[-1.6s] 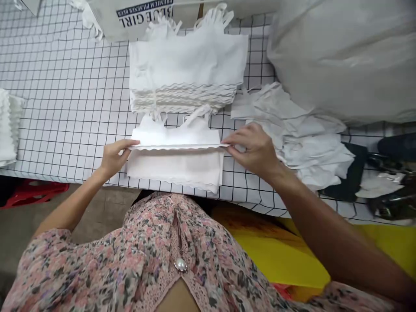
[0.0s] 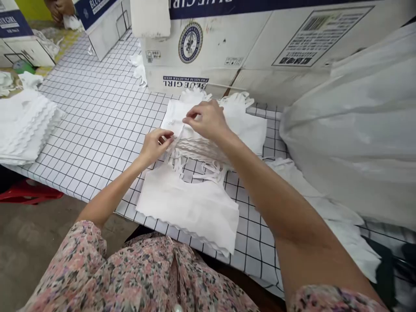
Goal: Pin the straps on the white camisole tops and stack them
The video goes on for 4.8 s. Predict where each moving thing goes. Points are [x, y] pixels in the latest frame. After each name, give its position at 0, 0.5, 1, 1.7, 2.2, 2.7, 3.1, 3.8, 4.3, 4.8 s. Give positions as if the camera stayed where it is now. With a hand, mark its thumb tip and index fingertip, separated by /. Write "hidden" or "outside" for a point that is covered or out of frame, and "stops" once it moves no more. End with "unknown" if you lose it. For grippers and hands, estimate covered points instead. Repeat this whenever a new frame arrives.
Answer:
white camisole top with scalloped hem: [188, 204] [186, 206] [187, 211] [190, 212] [194, 212] [195, 214] [194, 214] [195, 210] [192, 209] [193, 202]
left hand: [171, 139]/[174, 137] [180, 125]/[175, 137] [186, 158]/[185, 159] [187, 175]/[183, 180] [179, 193]/[176, 191] [180, 196]/[179, 196] [181, 195]/[179, 196] [180, 194]/[176, 195] [171, 190]/[167, 190] [184, 177]/[178, 174]
right hand: [183, 118]/[185, 120] [175, 128]/[177, 139] [181, 156]/[178, 152] [180, 174]/[181, 176] [187, 187]/[187, 191] [182, 190]/[185, 198] [186, 191]/[186, 197] [180, 178]/[182, 180] [181, 159]/[185, 162] [175, 222]/[171, 203]

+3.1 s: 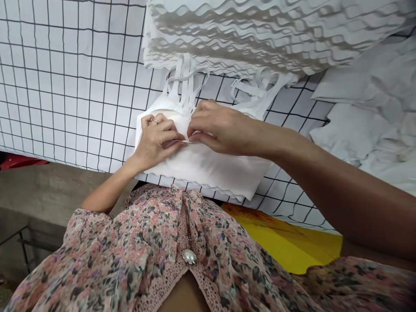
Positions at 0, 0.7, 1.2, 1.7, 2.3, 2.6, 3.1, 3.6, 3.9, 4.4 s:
white camisole top with scalloped hem: [203, 163] [205, 159] [200, 157] [201, 148] [202, 146] [201, 149] [199, 151] [207, 162] [204, 163] [203, 160]
left hand: [184, 141]/[183, 142] [183, 141]/[177, 143] [171, 138]/[165, 139] [188, 114]/[180, 112] [193, 58]/[183, 47] [173, 52]/[168, 37] [202, 155]/[209, 151] [257, 127]/[253, 134] [264, 128]/[254, 137] [263, 123]/[263, 132]
right hand: [192, 136]/[192, 144] [183, 120]/[186, 120] [183, 81]/[190, 86] [179, 173]/[171, 154] [176, 174]/[167, 153] [175, 175]/[166, 155] [248, 91]/[227, 92] [343, 96]/[329, 118] [294, 190]/[261, 175] [237, 186]/[239, 181]

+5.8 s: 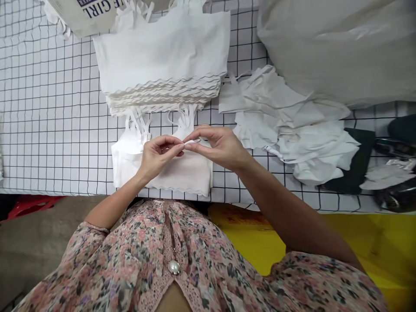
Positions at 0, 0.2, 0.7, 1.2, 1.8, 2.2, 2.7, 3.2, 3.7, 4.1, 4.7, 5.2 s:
left hand: [188, 145]/[181, 147] [186, 154]/[182, 148] [184, 158]/[182, 158] [186, 159]/[181, 161] [188, 159]/[182, 161] [187, 160]/[182, 162] [187, 160]/[183, 162] [187, 160]/[184, 162] [187, 159]/[183, 161] [187, 160]/[181, 162] [186, 161]/[182, 162] [182, 158]/[176, 160]
right hand: [182, 146]/[183, 146] [189, 144]/[189, 148] [185, 151]/[185, 158] [183, 152]/[185, 158] [183, 153]/[186, 160] [186, 154]/[189, 161] [184, 153]/[187, 161] [186, 152]/[192, 161] [186, 154]/[186, 159] [183, 154]/[184, 159] [186, 146]/[188, 149] [175, 104]/[182, 107]

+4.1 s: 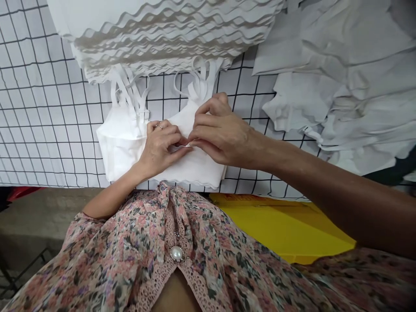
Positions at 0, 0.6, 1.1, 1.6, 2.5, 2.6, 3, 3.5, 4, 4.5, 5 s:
white camisole top with scalloped hem: [165, 154] [164, 157] [161, 156] [161, 162] [156, 180] stops
white camisole top with scalloped hem: hidden hidden hidden hidden hidden hidden hidden [304, 89] outside [371, 27] hidden
left hand: [193, 145]/[184, 147] [190, 146]/[184, 147] [185, 141]/[177, 143] [168, 166]/[174, 143] [114, 149]/[95, 134] [113, 147]/[95, 138] [119, 151]/[103, 152] [112, 145]/[94, 127] [138, 159]/[140, 150] unknown
right hand: [189, 140]/[189, 144] [193, 130]/[194, 131] [181, 59]/[190, 65] [162, 167]/[169, 133] [213, 158]/[231, 135] [209, 156]/[227, 134] [194, 164]/[209, 136] [272, 121]/[266, 106] outside unknown

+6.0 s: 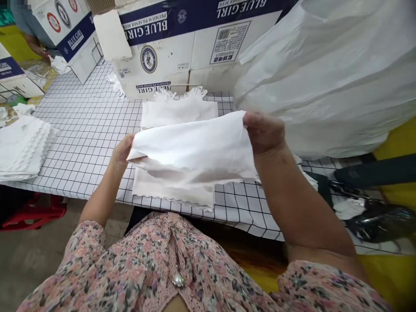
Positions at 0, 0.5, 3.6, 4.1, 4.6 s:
white camisole top with scalloped hem: [194, 149] hidden hidden [193, 116] [181, 93]

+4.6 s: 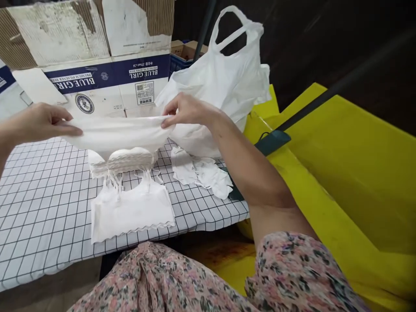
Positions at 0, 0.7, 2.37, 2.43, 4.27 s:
white camisole top with scalloped hem: [120, 137] [143, 190] [143, 190] [143, 190] [148, 173]
large white plastic bag: [214, 91] [210, 102] [197, 146] stops
left hand: [151, 133]/[146, 135] [175, 119]/[190, 105] [131, 157]/[134, 155] [119, 178]/[120, 174] [124, 206]/[123, 208]
right hand: [160, 131]/[163, 126] [219, 124]/[220, 128] unknown

